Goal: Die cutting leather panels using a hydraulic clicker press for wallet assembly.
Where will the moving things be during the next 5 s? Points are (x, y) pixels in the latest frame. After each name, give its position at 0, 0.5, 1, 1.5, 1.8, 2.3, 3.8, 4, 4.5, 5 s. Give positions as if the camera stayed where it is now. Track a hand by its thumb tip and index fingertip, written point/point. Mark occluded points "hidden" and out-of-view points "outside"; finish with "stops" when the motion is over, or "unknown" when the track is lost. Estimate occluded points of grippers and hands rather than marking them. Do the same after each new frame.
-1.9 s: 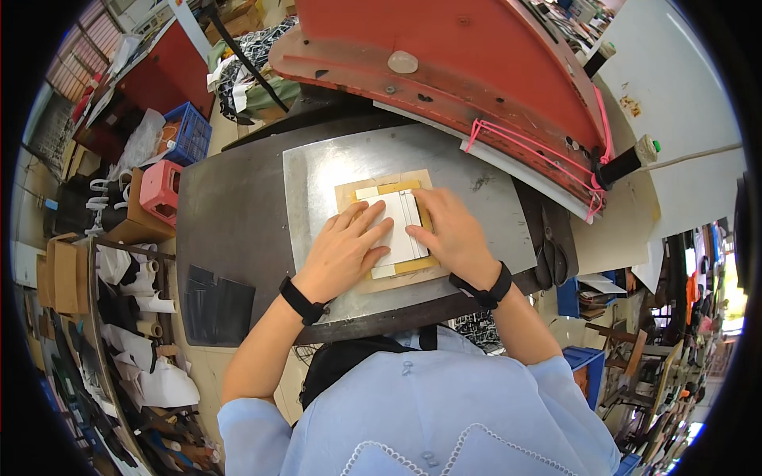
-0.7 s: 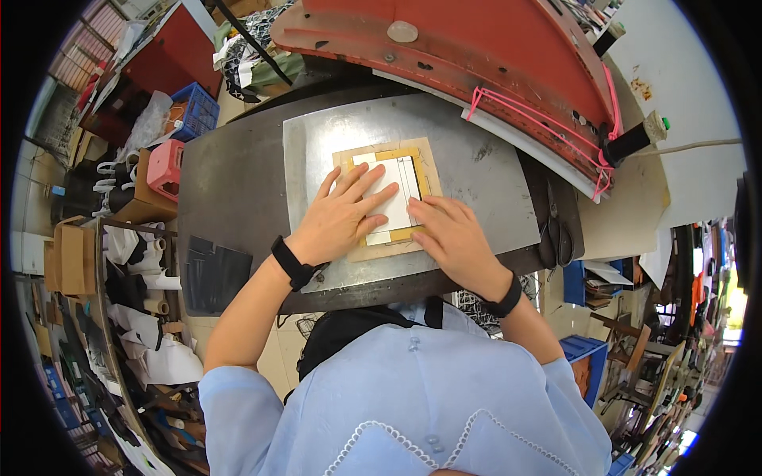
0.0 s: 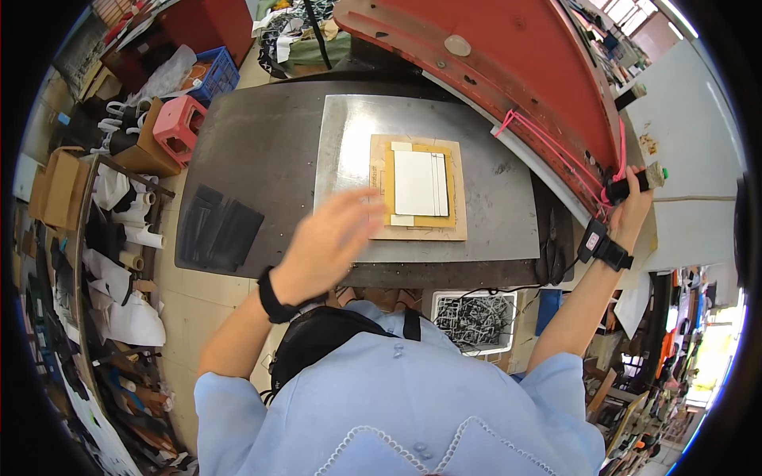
red press swing arm: (506, 65) (503, 96) (469, 135) (453, 135) (452, 140) (482, 127) (492, 27) stops
black card holder panel, white backing: (420, 183) (420, 183) hidden hidden hidden hidden (443, 197) (425, 238) (342, 313) (279, 333)
black leather trim frame: hidden hidden hidden hidden hidden hidden (455, 155) (451, 186) (407, 208) (373, 188)
left hand: (375, 228)/(383, 209) (515, 318)/(548, 260) (386, 293)/(424, 235) (320, 267)/(360, 235) (303, 279)/(358, 233) (497, 360)/(488, 223) (419, 208)/(393, 173) (408, 247)/(396, 220) (352, 314)/(353, 292) (286, 339)/(288, 321)
right hand: (629, 168)/(638, 165) (609, 253)/(621, 224) (665, 209)/(654, 176) (642, 216)/(623, 206) (636, 218)/(618, 203) (664, 189)/(646, 169) (477, 196)/(473, 190) (462, 221)/(458, 215) (404, 190)/(388, 200) (281, 197)/(275, 170)

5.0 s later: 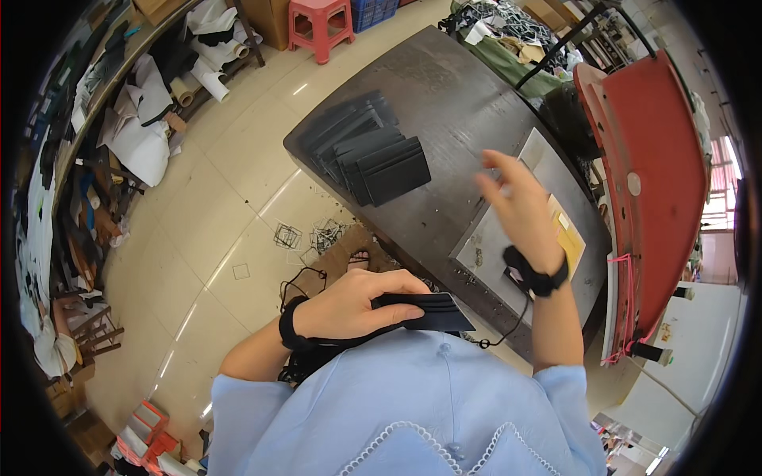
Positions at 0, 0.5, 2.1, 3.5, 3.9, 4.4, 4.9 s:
black card holder panel, white backing: (426, 312) (415, 310) (513, 338) hidden hidden hidden hidden
black slotted card holder panel: (395, 171) (424, 174) hidden (468, 282) (458, 294) (470, 289) (472, 289)
black leather trim frame: (537, 234) (528, 199) stops
left hand: (416, 317)/(427, 299) (404, 316)/(413, 297) (508, 328)/(531, 307) (459, 274)/(457, 267) (467, 291)/(464, 285) (474, 289)/(471, 284) (476, 287)/(472, 281)
right hand: (482, 181)/(491, 153) (454, 175)/(456, 171) (693, 366)/(695, 366) (500, 314)/(494, 306) (548, 307)/(548, 298) (544, 302)/(545, 283) (557, 300)/(565, 281)

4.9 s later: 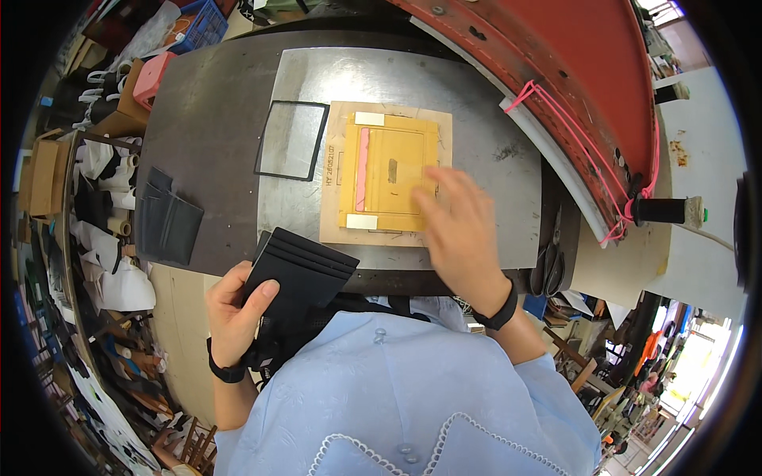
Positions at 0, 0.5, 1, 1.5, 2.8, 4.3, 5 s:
black card holder panel, white backing: hidden (316, 223) (348, 227) (390, 233) (417, 135) (328, 222) (329, 252)
black slotted card holder panel: (302, 275) (339, 270) (390, 264) (419, 142) outside (504, 211) (493, 225)
left hand: (275, 285)/(272, 279) (324, 269)/(316, 262) (354, 271)/(355, 265) (368, 218)/(379, 194) (403, 76)/(413, 56) (321, 240)/(305, 177) (322, 262)/(318, 216)
right hand: (436, 217)/(424, 188) (388, 269)/(382, 248) (454, 232)/(445, 201) (494, 181)/(484, 153) (556, 99)/(566, 55) (537, 214)/(519, 211) (490, 253)/(497, 231)

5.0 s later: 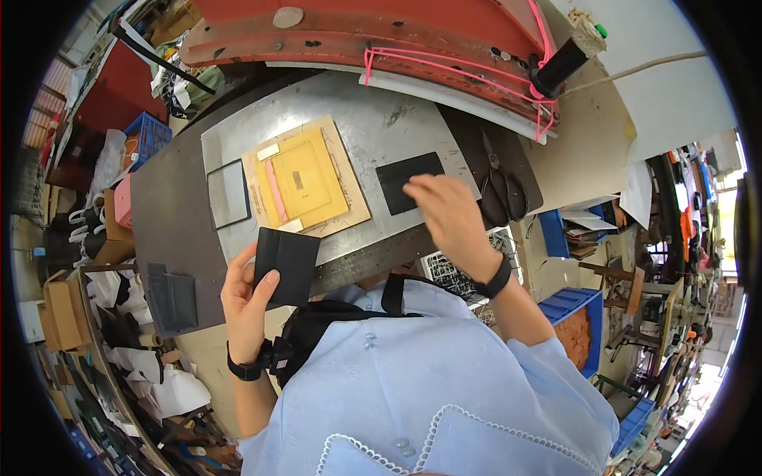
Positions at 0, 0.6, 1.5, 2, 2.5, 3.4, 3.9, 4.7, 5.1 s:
black card holder panel, white backing: (286, 267) (312, 280) (336, 217) (329, 235) (269, 289) (180, 304) (191, 298) hidden hidden
black slotted card holder panel: (408, 181) (411, 182) (411, 182) (411, 182) (413, 177) (230, 302) (169, 305) (186, 302) (184, 301)
black leather trim frame: (229, 194) (229, 194) (229, 194) (229, 194) (229, 194) (229, 194) (234, 191) (430, 231) (502, 247)
left hand: (274, 273)/(261, 241) (294, 284)/(288, 250) (298, 272)/(281, 232) (294, 295)/(273, 258) (262, 318)/(241, 302) (192, 321)/(176, 306) (176, 308)/(169, 305) (189, 308)/(163, 306) (189, 309)/(163, 306)
right hand: (425, 207)/(416, 184) (394, 251)/(388, 232) (382, 223)/(361, 218) (371, 229)/(351, 228) (429, 183)/(417, 149) (234, 289)/(228, 280) (246, 224)/(241, 216) (329, 318)/(319, 311) (494, 277)/(493, 270)

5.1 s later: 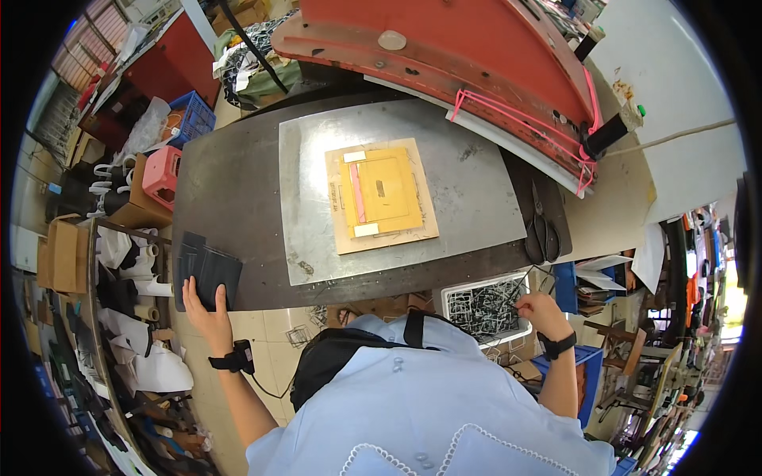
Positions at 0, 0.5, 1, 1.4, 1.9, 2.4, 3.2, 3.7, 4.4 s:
stack of black card holder panels: (206, 271) (206, 271) (206, 271) (206, 271) (205, 271) (202, 294) (216, 269) (205, 283) (199, 431)
left hand: (219, 288)/(191, 278) (216, 287)/(189, 276) (209, 298)/(190, 293) (215, 324)/(201, 318) (234, 294)/(191, 285) (218, 299)/(191, 302) (237, 278)/(185, 276) (219, 290)/(197, 291) (205, 433)/(201, 427)
right hand: (520, 312)/(519, 306) (503, 310)/(502, 298) (393, 332)/(374, 322) (245, 292)/(231, 261) (231, 274)/(207, 226) (223, 299)/(199, 268) (199, 238)/(205, 242) (186, 258)/(190, 259) (182, 410)/(173, 403)

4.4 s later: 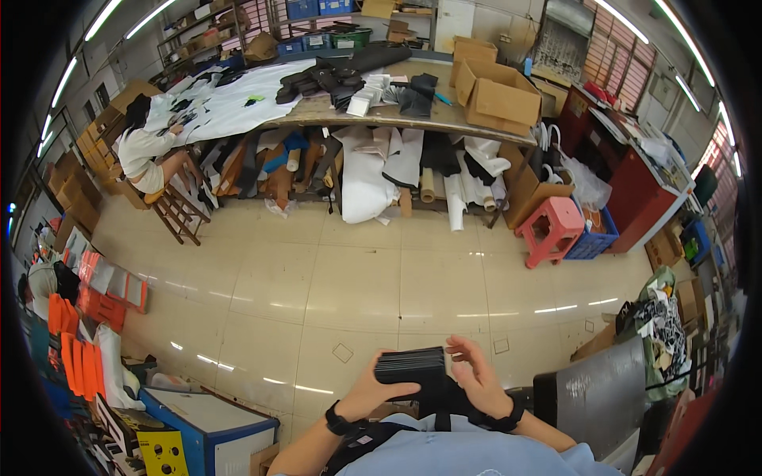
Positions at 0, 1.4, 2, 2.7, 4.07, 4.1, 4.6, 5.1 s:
stack of black card holder panels: (412, 370) (340, 119) (333, 110) (331, 108) (329, 98) (329, 96) (350, 73) (357, 75)
black leather wallet panel: hidden (407, 100) (408, 103) (411, 105) (392, 56) (392, 57) (396, 64) (392, 67)
left hand: (416, 385)/(402, 356) (340, 124)/(337, 119) (333, 111)/(327, 110) (332, 110)/(325, 107) (327, 99)/(322, 99) (329, 96)/(323, 96) (345, 70)/(349, 73) (350, 71)/(356, 74)
right hand: (453, 364)/(453, 340) (404, 134)/(406, 135) (407, 117)/(416, 110) (421, 113)/(424, 114) (402, 56)/(403, 56) (403, 57)/(403, 57) (408, 62)/(408, 62) (404, 65)/(405, 65)

